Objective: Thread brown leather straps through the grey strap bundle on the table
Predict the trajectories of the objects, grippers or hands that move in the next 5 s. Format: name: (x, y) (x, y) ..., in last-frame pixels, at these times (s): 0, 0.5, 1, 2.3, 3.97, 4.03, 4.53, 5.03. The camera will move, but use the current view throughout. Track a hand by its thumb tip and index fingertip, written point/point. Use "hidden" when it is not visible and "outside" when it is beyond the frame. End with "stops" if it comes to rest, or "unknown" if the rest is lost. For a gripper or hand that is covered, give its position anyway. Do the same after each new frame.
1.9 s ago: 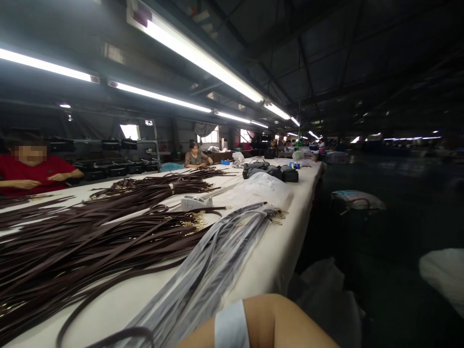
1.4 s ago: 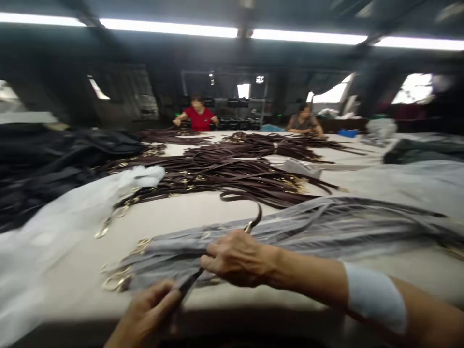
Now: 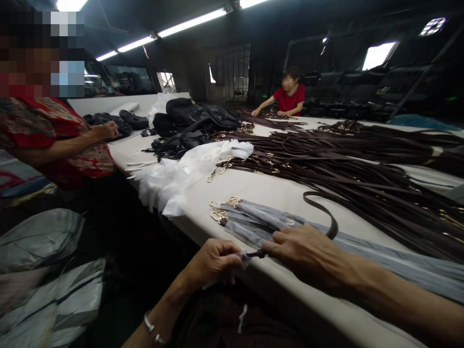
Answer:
brown leather strap with gold clasps: (304, 242) (308, 228) (310, 234) (312, 242) (298, 246) (299, 249) (304, 234) (295, 232)
translucent plastic sleeve: (241, 260) (245, 244) (229, 244) (205, 235) (218, 238) (218, 239) (220, 249) hidden
left hand: (245, 260)/(245, 264) (244, 253)/(249, 243) (228, 244)/(227, 253) (223, 239)/(225, 248) (220, 248)/(225, 250) (220, 249)/(224, 251) (217, 251)/(222, 258) (210, 247)/(214, 253)
right hand: (275, 253)/(272, 260) (254, 257)/(243, 255) (243, 255)/(235, 253) (230, 235)/(232, 238) unknown

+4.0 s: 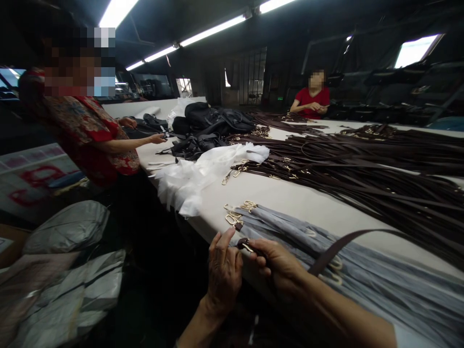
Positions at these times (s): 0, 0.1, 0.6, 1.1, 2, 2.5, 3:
brown leather strap with gold clasps: (323, 261) (324, 264) (331, 249) (320, 245) (359, 265) (355, 258) (276, 243)
translucent plastic sleeve: (234, 243) (234, 244) (236, 254) hidden hidden hidden hidden
left hand: (236, 253)/(241, 256) (236, 254)/(240, 257) (233, 255)/(238, 264) (226, 251)/(230, 258) (229, 257)/(234, 267) unknown

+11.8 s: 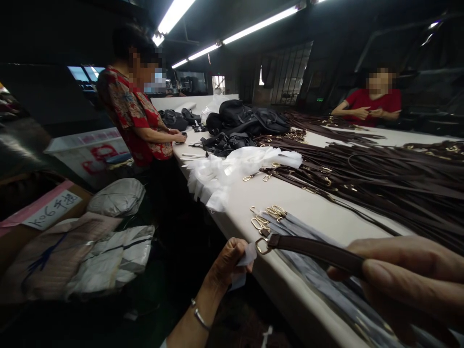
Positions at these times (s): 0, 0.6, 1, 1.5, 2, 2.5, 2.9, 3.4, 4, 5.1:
brown leather strap with gold clasps: (348, 262) (342, 268) (342, 267) (337, 270) (384, 277) (426, 283) (409, 269) (409, 270) (381, 291) (419, 294)
translucent plastic sleeve: (244, 264) (251, 266) (252, 266) (252, 268) (257, 274) (288, 268) (298, 274) (292, 268) (255, 258) (305, 267)
left hand: (242, 246)/(248, 259) (251, 249)/(261, 260) (252, 249)/(261, 261) (250, 250)/(262, 262) (267, 261)/(272, 267) (291, 262)/(290, 260) (302, 280)/(302, 274) (292, 271)/(292, 268) (292, 269)/(299, 257) (314, 291)/(316, 248)
right hand: (370, 271)/(343, 275) (351, 276)/(373, 322) (349, 272)/(360, 315) (343, 276)/(357, 318) unknown

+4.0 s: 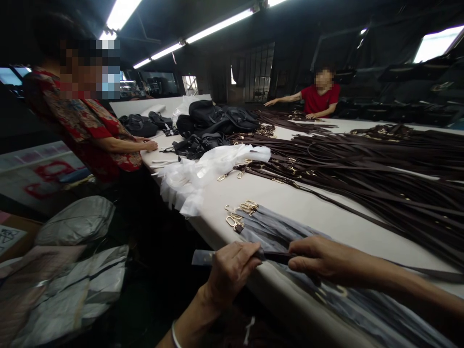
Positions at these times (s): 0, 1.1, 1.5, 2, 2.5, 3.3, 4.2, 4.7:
brown leather strap with gold clasps: (326, 261) (350, 256) (344, 270) (354, 263) (355, 257) (361, 269) (412, 290) (286, 235)
translucent plastic sleeve: (225, 257) (269, 255) (262, 254) (261, 260) (269, 266) (275, 272) (227, 259) (210, 255)
left hand: (259, 260)/(264, 246) (277, 275)/(277, 235) (275, 266)/(263, 256) (270, 268)/(270, 265) (272, 276)/(280, 264) (278, 279)/(275, 275) (280, 252)/(276, 263) (214, 247)/(212, 254)
right hand: (288, 262)/(297, 271) (286, 264)/(290, 277) (276, 245)/(283, 260) (280, 260)/(286, 272) (291, 269)/(288, 281) (279, 264)/(281, 275) (292, 268)/(297, 275) (352, 193)/(374, 205)

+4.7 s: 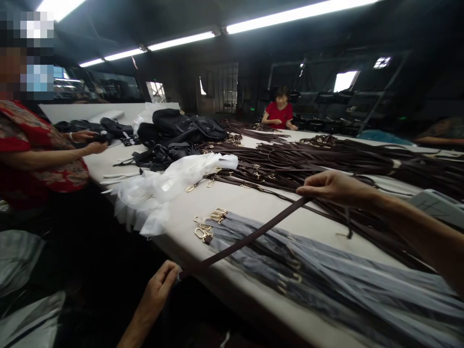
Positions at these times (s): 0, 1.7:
brown leather strap with gold clasps: (250, 238) (191, 191)
translucent plastic sleeve: (178, 276) (175, 259)
right hand: (294, 192)/(311, 200) (155, 153)/(174, 156)

